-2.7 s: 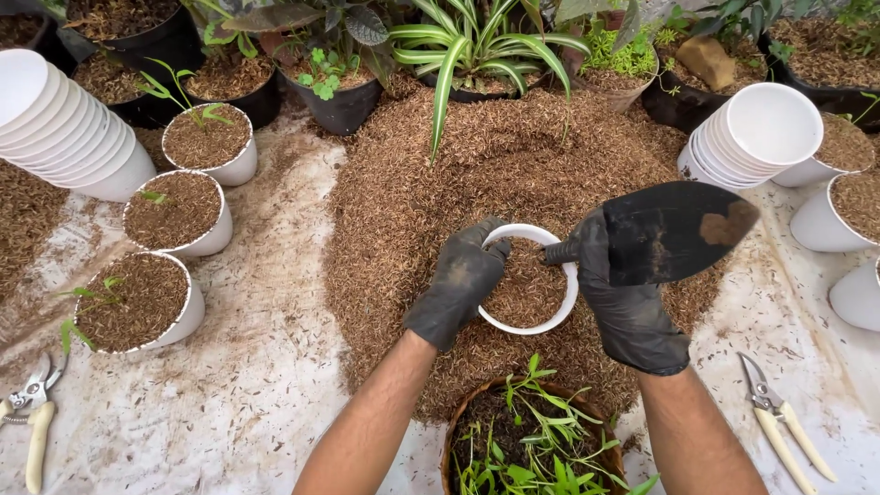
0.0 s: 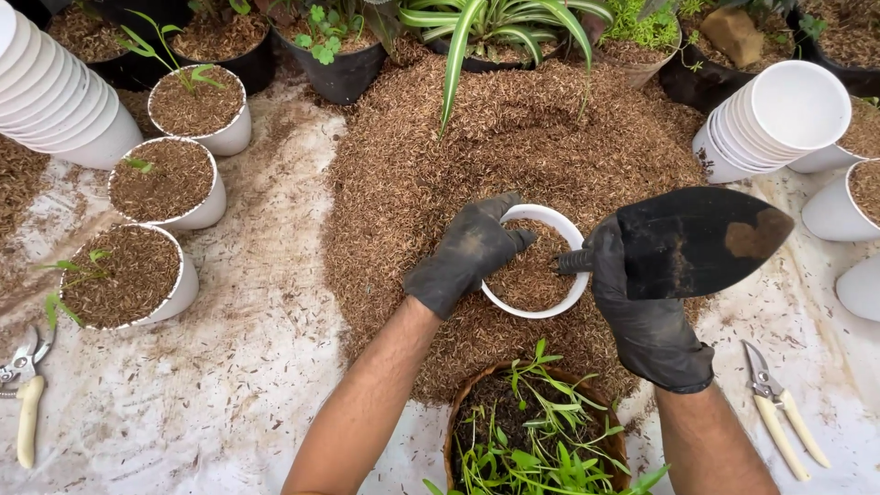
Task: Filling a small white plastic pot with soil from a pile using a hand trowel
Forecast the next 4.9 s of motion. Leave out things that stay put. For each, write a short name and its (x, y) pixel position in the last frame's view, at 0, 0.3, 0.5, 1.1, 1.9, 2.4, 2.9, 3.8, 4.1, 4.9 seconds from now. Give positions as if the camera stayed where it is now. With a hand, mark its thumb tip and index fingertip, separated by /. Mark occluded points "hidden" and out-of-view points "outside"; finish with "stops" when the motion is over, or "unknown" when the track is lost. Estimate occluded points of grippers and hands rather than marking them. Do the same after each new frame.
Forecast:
black hand trowel: hidden (668, 246) (668, 247) (677, 263) (737, 243) (653, 266) (708, 258) (734, 249) (655, 279) (695, 271)
left hand: (533, 235)/(523, 206) (549, 250)/(546, 221) (554, 253)/(558, 218) (535, 237)/(529, 215) (536, 237)/(524, 210) (553, 250)/(549, 222) (533, 236)/(520, 210) (541, 242)/(532, 216) stops

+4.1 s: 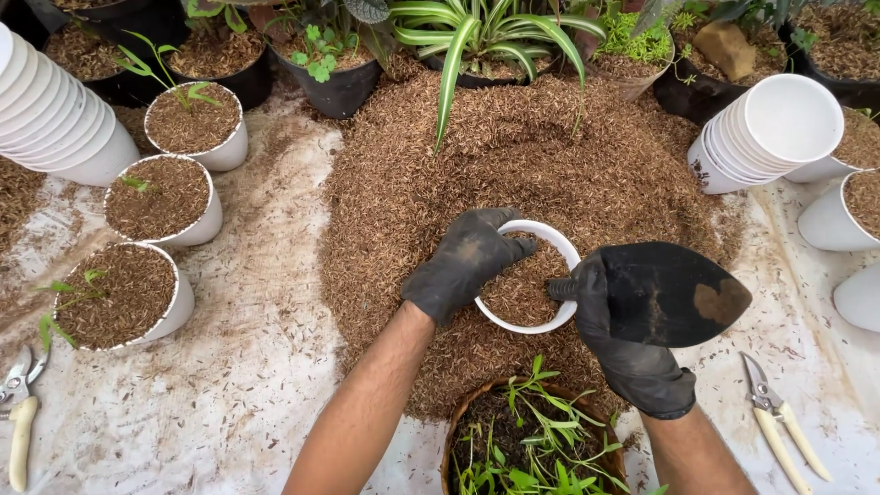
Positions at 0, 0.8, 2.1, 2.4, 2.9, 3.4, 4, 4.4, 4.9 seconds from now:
black hand trowel: (652, 293) (691, 285) (652, 293) (667, 276) (658, 300) (692, 297) (647, 296) (661, 289) (631, 267)
left hand: (535, 253)/(526, 229) (531, 255)/(526, 233) (538, 253)/(541, 231) (541, 258)/(542, 234) (531, 250)/(530, 229) (525, 247)/(528, 231) (533, 244)/(539, 229) (516, 242)/(522, 228) (521, 246)/(537, 228)
right hand: (610, 275)/(585, 286) (628, 262)/(601, 273) (593, 260)/(571, 273) (607, 259)/(583, 270) (589, 250)/(568, 263) (615, 271)/(592, 279) (588, 254)/(569, 265) (598, 260)/(578, 271) (575, 228)/(556, 240)

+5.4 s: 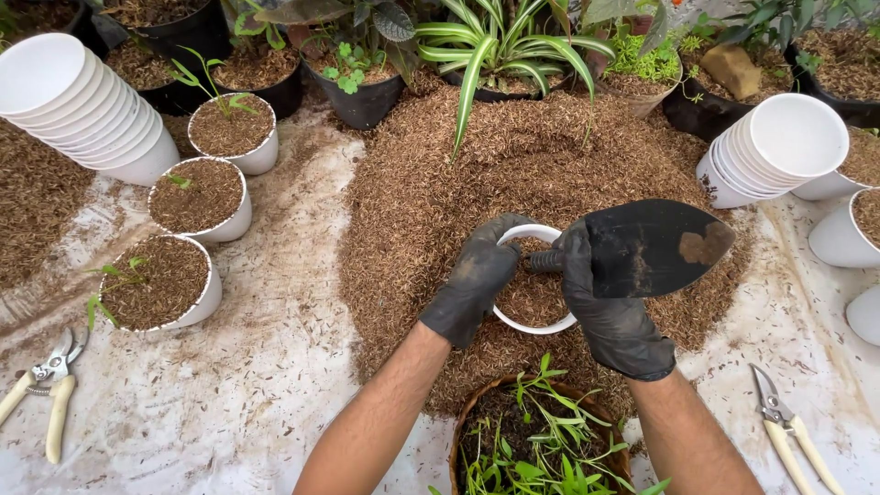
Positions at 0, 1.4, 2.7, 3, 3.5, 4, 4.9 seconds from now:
black hand trowel: (631, 252) (721, 251) (689, 360) (674, 343) (670, 306) (671, 329) (680, 334)
left hand: (519, 251)/(537, 232) (514, 239)/(529, 215) (515, 237)/(531, 217) (514, 236)/(532, 219) (509, 233)/(528, 218) stops
right hand: (598, 228)/(580, 240) (643, 219)/(620, 236) (687, 354)/(677, 350) (679, 327)/(663, 329) (678, 284)/(664, 285) (667, 306)/(651, 327) (690, 337)/(680, 331)

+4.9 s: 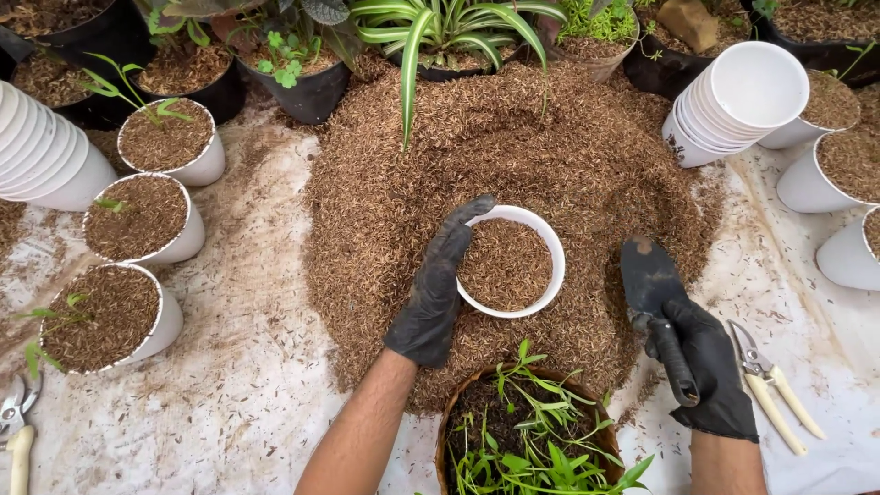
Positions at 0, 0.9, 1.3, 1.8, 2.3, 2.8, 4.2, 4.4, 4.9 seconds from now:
black hand trowel: (657, 305) (655, 266) (644, 293) (601, 279) (719, 291) (661, 283) (621, 268) (688, 263) (720, 260)
right hand: (667, 307)/(657, 303) (659, 257)/(650, 255) (647, 279)/(631, 283) (618, 285)/(597, 264) (723, 293)/(712, 290) (660, 273)/(652, 267) (638, 271)/(622, 254) (697, 269)/(688, 258) (725, 259)/(715, 254)

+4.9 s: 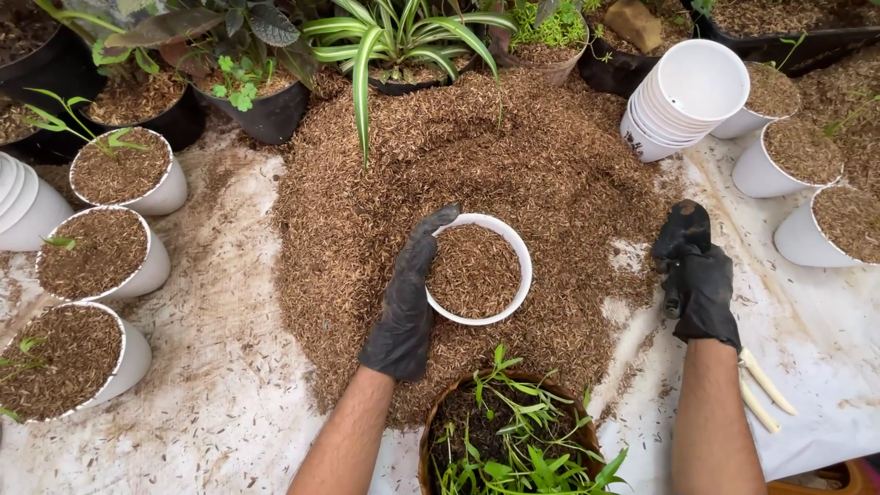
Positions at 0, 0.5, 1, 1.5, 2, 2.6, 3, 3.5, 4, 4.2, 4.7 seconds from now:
black hand trowel: (681, 247) (648, 243) (638, 258) (613, 288) (554, 249) (533, 257) (536, 242) (524, 295) (552, 269) (537, 273) (552, 299)
right hand: (685, 246)/(676, 242) (644, 224)/(635, 225) (639, 239)/(634, 243) (604, 265)/(598, 276) (552, 256)/(537, 247) (540, 267)/(523, 254) (550, 248)/(534, 237) (544, 290)/(516, 277) (569, 263)/(557, 278) (553, 264)/(540, 280) (567, 298)/(560, 320)

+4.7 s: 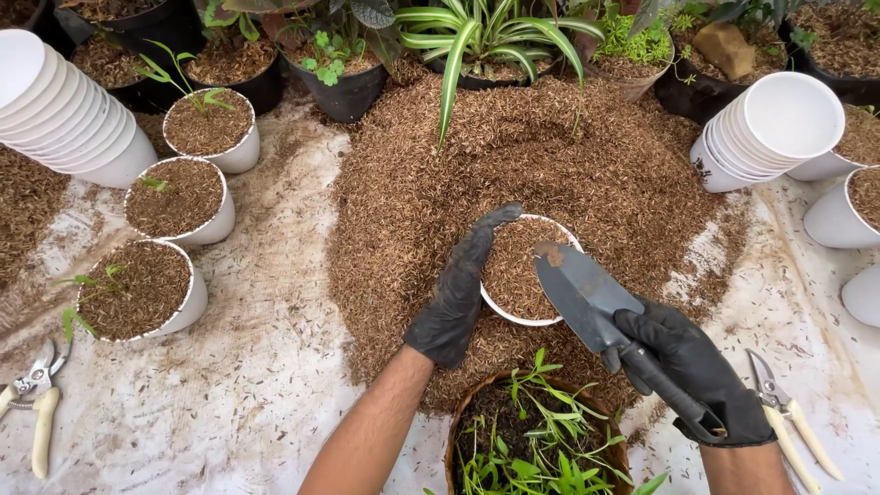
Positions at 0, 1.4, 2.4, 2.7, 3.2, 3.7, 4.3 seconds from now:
black hand trowel: (605, 319) (673, 235) (605, 173) (590, 172) (701, 172) (632, 195) (691, 194)
left hand: (483, 228)/(518, 212) (497, 230)/(520, 213) (528, 224)/(534, 212) (527, 226)/(537, 210) (517, 232)/(526, 217) (532, 230)/(538, 220) (524, 239)/(530, 222)
right hand: (621, 320)/(610, 341) (633, 269)/(642, 249) (558, 167)/(558, 170) (549, 171)/(551, 167) (611, 167)/(610, 167) (572, 189)/(568, 200) (593, 185)/(600, 183)

